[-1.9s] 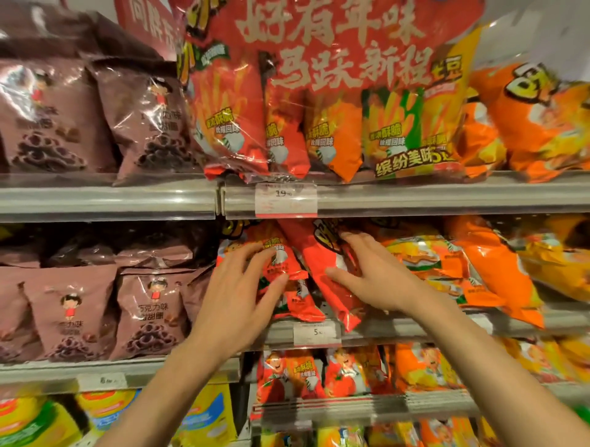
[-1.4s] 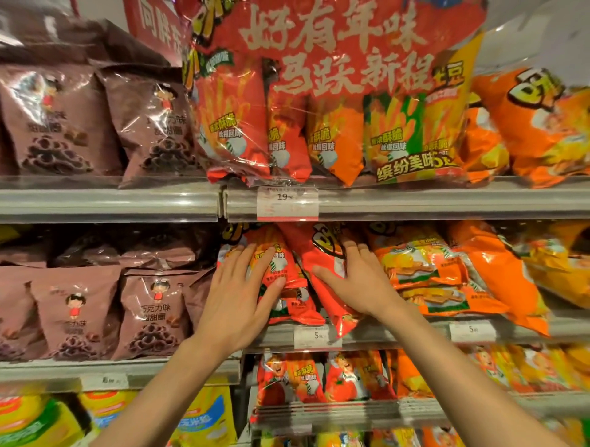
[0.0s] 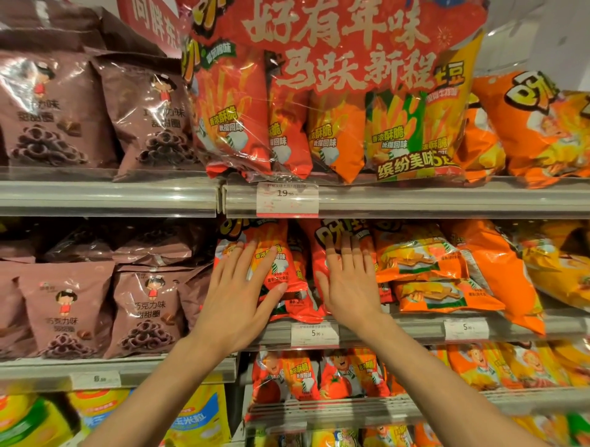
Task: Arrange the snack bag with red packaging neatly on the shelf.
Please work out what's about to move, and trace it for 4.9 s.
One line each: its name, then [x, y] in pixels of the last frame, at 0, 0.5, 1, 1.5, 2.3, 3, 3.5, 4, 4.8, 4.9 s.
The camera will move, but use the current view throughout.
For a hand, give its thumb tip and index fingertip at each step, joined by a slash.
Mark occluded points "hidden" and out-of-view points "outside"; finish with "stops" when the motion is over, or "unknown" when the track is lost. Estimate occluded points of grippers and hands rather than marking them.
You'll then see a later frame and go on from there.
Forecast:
red tomato snack bag: [256, 256] [256, 256] [254, 264] [259, 274] [182, 295] [187, 296] [194, 295] [201, 294] [262, 280] [267, 271]
red tomato snack bag: [295, 304] [295, 304] [295, 304] [278, 292] [262, 280] [268, 257] [273, 255] [279, 256] hidden hidden
left hand: [281, 285]/[272, 246] [273, 281]/[266, 240] [236, 267]/[226, 245] [237, 254]/[211, 231] [165, 283]/[144, 238] [171, 286]/[150, 244] [176, 288]/[157, 245] [185, 291]/[168, 248] [244, 269]/[223, 230] [252, 257]/[231, 222]
right hand: [320, 271]/[334, 253] [322, 267]/[329, 244] [262, 241]/[291, 236] [280, 260]/[300, 240] [266, 273]/[302, 256] [264, 265]/[292, 256] [269, 280]/[288, 254] [314, 279]/[323, 245] [282, 287]/[295, 256] [285, 277]/[304, 244]

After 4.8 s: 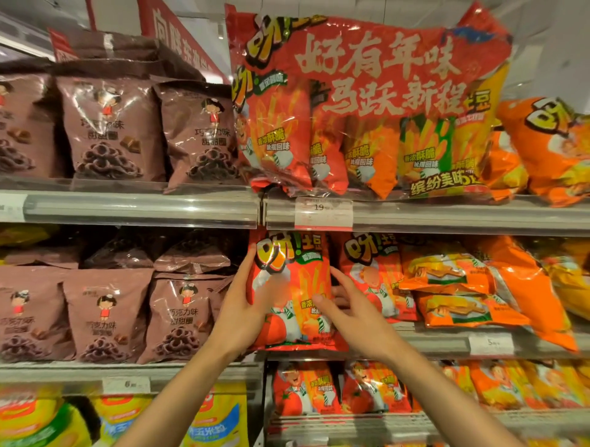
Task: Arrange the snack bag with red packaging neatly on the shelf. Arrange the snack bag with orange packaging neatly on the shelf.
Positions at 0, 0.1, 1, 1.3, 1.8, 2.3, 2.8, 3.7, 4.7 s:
red tomato snack bag: [293, 290] [297, 281] stops
orange snack bag: [444, 267] [444, 267] [444, 267] [444, 267] [444, 267] [444, 267] [444, 267] [448, 269] [468, 272]
orange snack bag: [525, 288] [525, 288] [525, 288] [525, 288] [525, 288] [525, 288] [525, 288] [513, 274] [511, 274]
left hand: [280, 279]/[260, 241] [287, 268]/[267, 234] [287, 296]/[265, 256] [275, 317]/[257, 279] [282, 376]/[272, 346] [440, 369]/[401, 339] [463, 323]/[452, 301] [435, 260]/[400, 260] [455, 261]/[429, 269]
right hand: [314, 297]/[324, 268] [316, 288]/[332, 256] [309, 306]/[318, 263] [319, 314]/[324, 283] [386, 392]/[385, 372] [517, 380]/[512, 364] [570, 334]/[557, 322] [520, 284]/[531, 248] [523, 277]/[539, 253]

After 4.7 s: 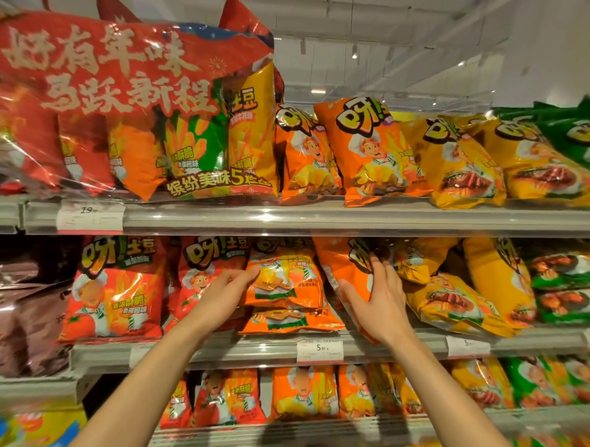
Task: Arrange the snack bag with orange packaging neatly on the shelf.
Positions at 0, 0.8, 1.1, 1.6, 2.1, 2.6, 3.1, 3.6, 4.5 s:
orange snack bag: [284, 275] [290, 277] [292, 278] [299, 282] [298, 288] [279, 293] [217, 301] stops
orange snack bag: [290, 319] [290, 319] [290, 319] [290, 319] [290, 308] [290, 297] [290, 287] [285, 282] [284, 278]
orange snack bag: [350, 277] [361, 284] stops
left hand: [257, 264]/[253, 272] [256, 270]/[263, 271] [236, 288]/[240, 282] [292, 251]/[277, 261] [289, 265]/[284, 258] [265, 269]/[271, 271] [201, 280]/[209, 277] [203, 285]/[206, 273] [204, 286]/[208, 274]
right hand: [344, 279]/[373, 254] [299, 274]/[327, 262] [308, 274]/[330, 261] [317, 276]/[333, 263] [316, 280]/[329, 263] [332, 271]/[317, 272] [276, 299]/[313, 273] [280, 289]/[310, 265] [283, 302]/[296, 269]

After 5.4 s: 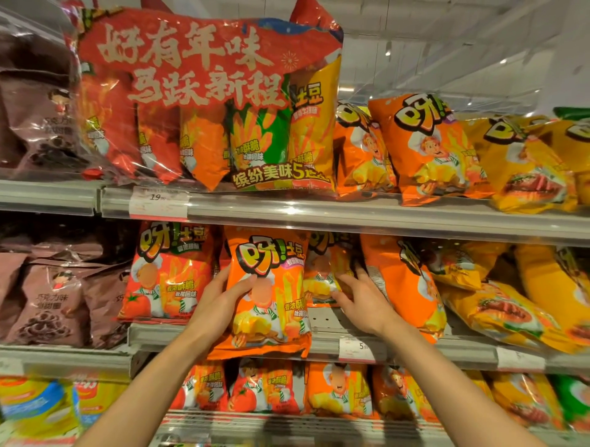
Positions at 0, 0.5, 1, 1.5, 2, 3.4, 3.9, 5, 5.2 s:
orange snack bag: [265, 293] [301, 285] [326, 279] stops
orange snack bag: [329, 269] [346, 276] hidden hidden hidden hidden hidden hidden hidden
orange snack bag: [407, 284] [407, 284] [407, 284] [407, 284] [394, 285] stops
left hand: [255, 276]/[257, 263] [292, 263]/[283, 250] [321, 276]/[300, 245] [319, 290]/[312, 256] [320, 294]/[318, 281] [348, 276]/[327, 255] [343, 282]/[325, 259] [340, 279]/[326, 258] [337, 280]/[325, 262]
right hand: [333, 289]/[339, 271] [351, 284]/[348, 268] [342, 301]/[362, 263] [340, 303]/[354, 267] [407, 277]/[399, 273] [394, 284]/[415, 247] [392, 282]/[422, 257] [378, 281]/[415, 263] [385, 286]/[422, 260]

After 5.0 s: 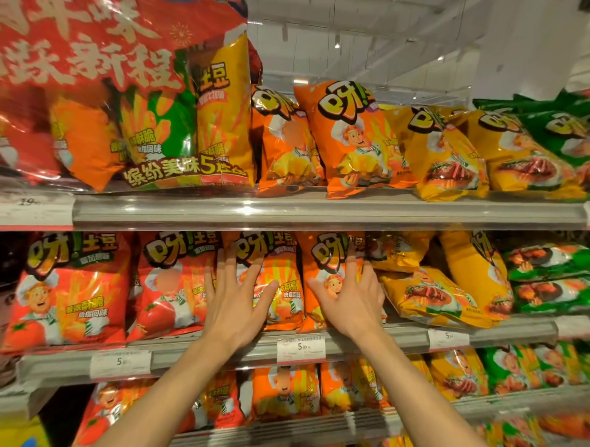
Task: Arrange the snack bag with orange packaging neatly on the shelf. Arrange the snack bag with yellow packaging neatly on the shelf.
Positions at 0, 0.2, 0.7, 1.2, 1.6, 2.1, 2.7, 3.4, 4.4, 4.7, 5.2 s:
yellow steak snack bag: [398, 251] [398, 251] [398, 251] [398, 251] [398, 251] [398, 251] [392, 249] [405, 252] [427, 260] [413, 266] [418, 273]
left hand: [273, 280]/[260, 257] [269, 281]/[258, 262] [274, 332]/[273, 313] [408, 353]/[397, 334] [444, 320]/[432, 302] [371, 284]/[360, 262] [374, 284]/[360, 257] [425, 274]/[393, 272] [422, 257]/[416, 270] [410, 271]/[396, 269] [440, 269]/[382, 239]
right hand: [314, 277]/[352, 255] [321, 282]/[357, 252] [360, 350]/[366, 327] [483, 358]/[481, 353] [531, 322]/[514, 322] [457, 270]/[449, 253] [411, 257]/[416, 247] [436, 253]/[439, 239] [492, 257]/[473, 244] [472, 270]/[454, 250] [480, 274]/[467, 261]

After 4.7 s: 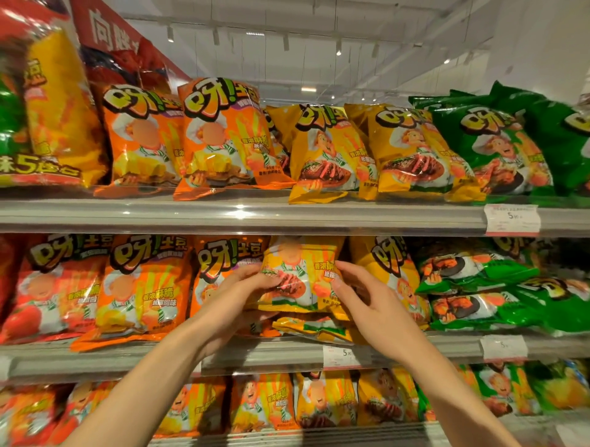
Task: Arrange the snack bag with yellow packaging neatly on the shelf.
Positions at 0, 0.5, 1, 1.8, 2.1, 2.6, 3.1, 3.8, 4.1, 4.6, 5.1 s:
yellow steak snack bag: [302, 275] [306, 282] [254, 289] [225, 292] [223, 292] [225, 292] [231, 293] [264, 299] [304, 286] [311, 283] [312, 281]
yellow steak snack bag: [312, 327] [312, 327] [318, 302] [313, 298] [319, 294] [308, 281] [307, 276] [318, 273] hidden hidden hidden
left hand: [285, 280]/[279, 277] [302, 278]/[273, 244] [243, 275]/[223, 258] [203, 273]/[185, 248] [201, 274]/[185, 250] [206, 272]/[182, 249] [214, 281]/[197, 257] [252, 293]/[226, 263] [298, 281]/[261, 249] [292, 284]/[280, 256] [242, 295]/[239, 265]
right hand: [336, 279]/[334, 258] [352, 285]/[343, 269] [327, 281]/[327, 268] [308, 290]/[338, 264] [321, 286]/[345, 265] [300, 291]/[324, 263] [301, 299]/[323, 270] [324, 282]/[330, 260] [334, 284]/[344, 250] [315, 307]/[334, 261] [298, 300]/[329, 253]

